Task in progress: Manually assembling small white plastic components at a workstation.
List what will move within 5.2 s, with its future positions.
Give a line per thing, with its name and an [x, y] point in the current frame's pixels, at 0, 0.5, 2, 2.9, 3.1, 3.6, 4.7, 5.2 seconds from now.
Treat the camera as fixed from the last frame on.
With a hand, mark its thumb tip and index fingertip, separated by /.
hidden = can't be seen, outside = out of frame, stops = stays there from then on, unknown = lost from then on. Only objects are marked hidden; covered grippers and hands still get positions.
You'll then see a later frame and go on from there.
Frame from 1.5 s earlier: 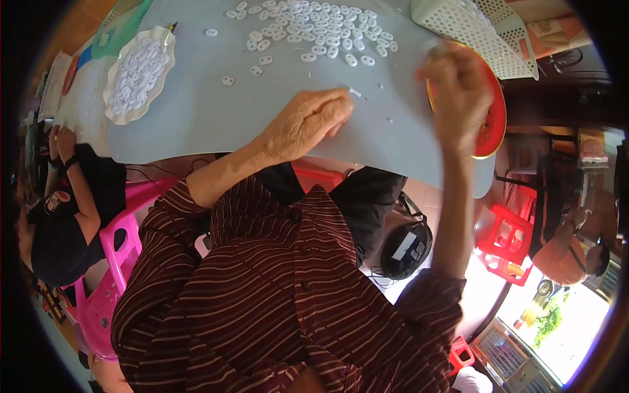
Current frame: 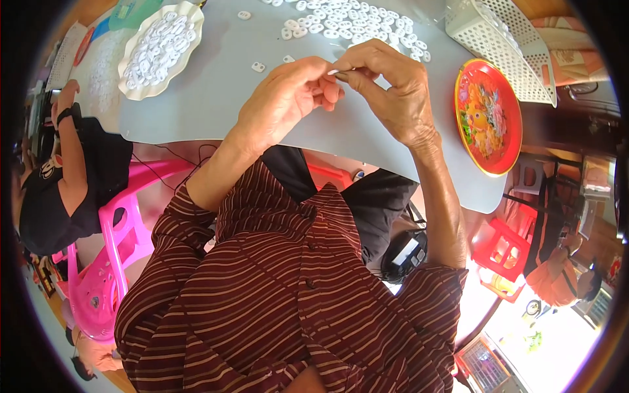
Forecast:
small white plastic insert: [333, 73] [369, 98] [366, 108] [369, 107] [369, 101] [365, 93] [366, 96] [369, 96]
left hand: [315, 58]/[330, 80] [363, 90]/[362, 109] [362, 111]/[361, 115] [368, 109]/[365, 114] [367, 104]/[366, 114] [361, 93]/[365, 106] [364, 97]/[362, 109] [366, 99]/[363, 108]
right hand: [349, 75]/[344, 66] [380, 99]/[374, 88] [479, 139]/[480, 136] [481, 138]/[485, 135] [459, 130]/[467, 128] [384, 97]/[377, 94] [380, 102]/[382, 91] [382, 102]/[380, 95]

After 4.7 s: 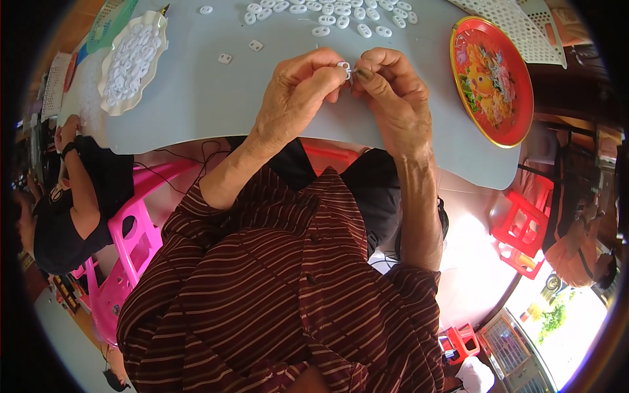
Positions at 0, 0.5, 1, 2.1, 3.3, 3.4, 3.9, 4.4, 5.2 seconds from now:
white oval two-hole plastic shell: [320, 31] [320, 31] [320, 31] [320, 31] [353, 54] [354, 53] [354, 55] [363, 65] [356, 67]
left hand: [341, 71]/[342, 84] [344, 73]/[344, 84] [351, 84]/[344, 93] [334, 62]/[331, 68] [346, 43]/[355, 50] [345, 40]/[356, 49] [352, 47]/[350, 52] [361, 53]/[354, 57] [347, 62]/[337, 71]
right hand: [361, 73]/[362, 62] [363, 74]/[361, 66] [360, 72]/[357, 77] [358, 69]/[357, 72] [355, 76]/[365, 60] [356, 77]/[366, 60] [353, 77]/[368, 57] [360, 76]/[370, 59] [340, 82]/[354, 60]

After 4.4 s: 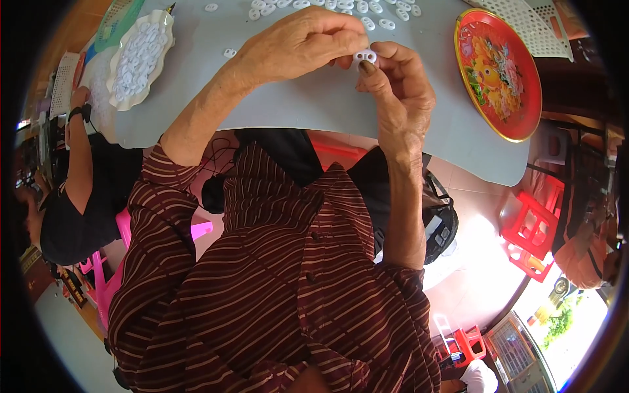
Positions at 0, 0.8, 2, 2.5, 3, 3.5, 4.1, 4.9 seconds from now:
white oval two-hole plastic shell: [365, 56] [358, 59] [356, 60] outside hidden hidden hidden hidden
left hand: [362, 45]/[356, 50] [349, 53]/[340, 64] [349, 56]/[341, 63] [358, 75]/[346, 92] [351, 86]/[338, 96] [352, 85]/[339, 95] stops
right hand: [362, 67]/[373, 50] [343, 74]/[356, 52] [347, 67]/[356, 60] outside [509, 59]/[509, 61] [492, 96]/[494, 95] [496, 75]/[489, 65] [491, 72]/[485, 60]

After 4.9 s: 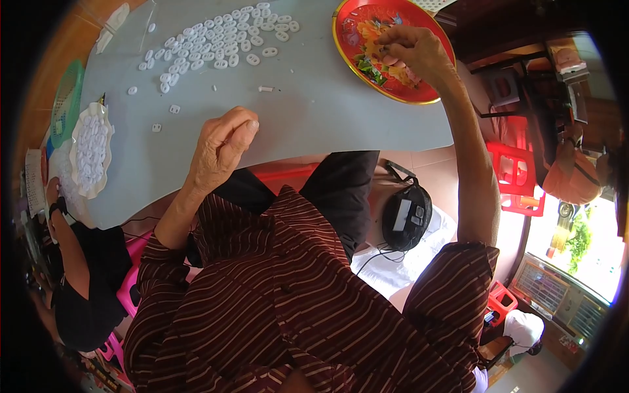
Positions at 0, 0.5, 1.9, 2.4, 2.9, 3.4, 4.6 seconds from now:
right hand: [391, 47]/[383, 39] [385, 44]/[386, 35] [386, 67]/[388, 62] [387, 59]/[387, 50] [378, 51]/[378, 45] [386, 47]/[379, 45] [376, 50]/[380, 45]

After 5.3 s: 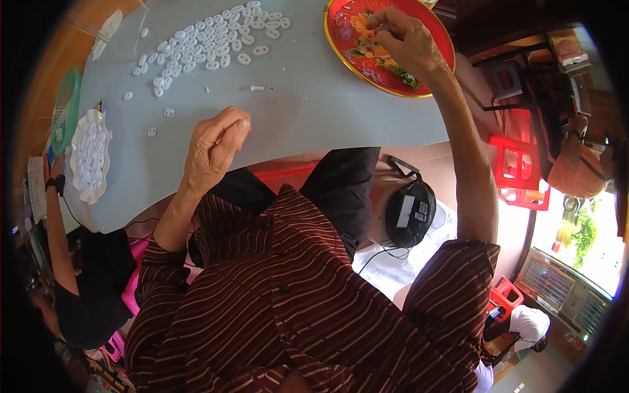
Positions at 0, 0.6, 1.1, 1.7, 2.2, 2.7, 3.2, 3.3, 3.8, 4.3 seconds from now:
tangle of tiny metal springs: hidden [380, 38] [382, 37] [372, 33] [356, 43] [364, 26] [370, 31] [374, 31] hidden hidden
left hand: [244, 121]/[243, 133] [244, 122]/[243, 132] [243, 120]/[242, 132] [275, 98]/[273, 97] [346, 46]/[353, 34] [359, 26]/[357, 30] [370, 31]/[368, 28] [371, 32]/[368, 28] [351, 28]/[359, 20] [343, 25]/[349, 15]
right hand: [376, 34]/[372, 28] [381, 27]/[380, 29] [392, 33]/[383, 27] [381, 32]/[373, 19] [366, 38]/[361, 20] [372, 31]/[362, 21] [382, 29]/[370, 31] [383, 31]/[372, 33] [394, 43]/[390, 37] [372, 38]/[375, 36]

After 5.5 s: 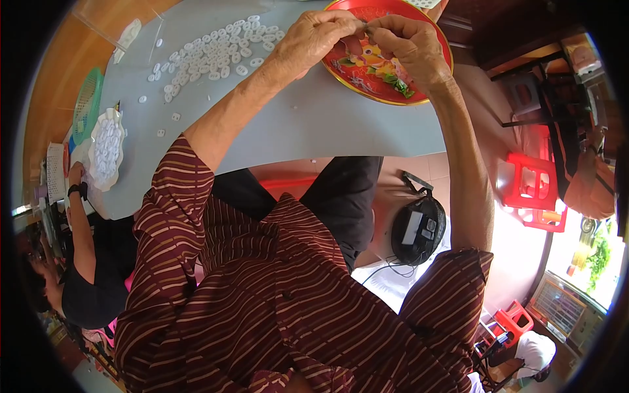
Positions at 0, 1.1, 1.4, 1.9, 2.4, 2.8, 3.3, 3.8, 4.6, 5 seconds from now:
tangle of tiny metal springs: [365, 30] [393, 45] [392, 43] [395, 49] [392, 50] [372, 35] [372, 29] hidden hidden hidden
left hand: [353, 24]/[366, 33] [299, 88]/[304, 83] [303, 122]/[307, 114] [300, 127]/[304, 126] [313, 121]/[318, 116] [348, 29]/[350, 38] [368, 30]/[375, 38] [361, 27]/[365, 28] [382, 27]/[376, 30] [394, 32]/[385, 35]
right hand: [374, 33]/[368, 35] [402, 39]/[397, 33] [398, 38]/[394, 32] [408, 46]/[405, 39] [404, 49]/[405, 43] [381, 39]/[377, 34] [380, 36]/[373, 27] [382, 26]/[373, 26] [403, 15]/[387, 11] [410, 16]/[396, 13]

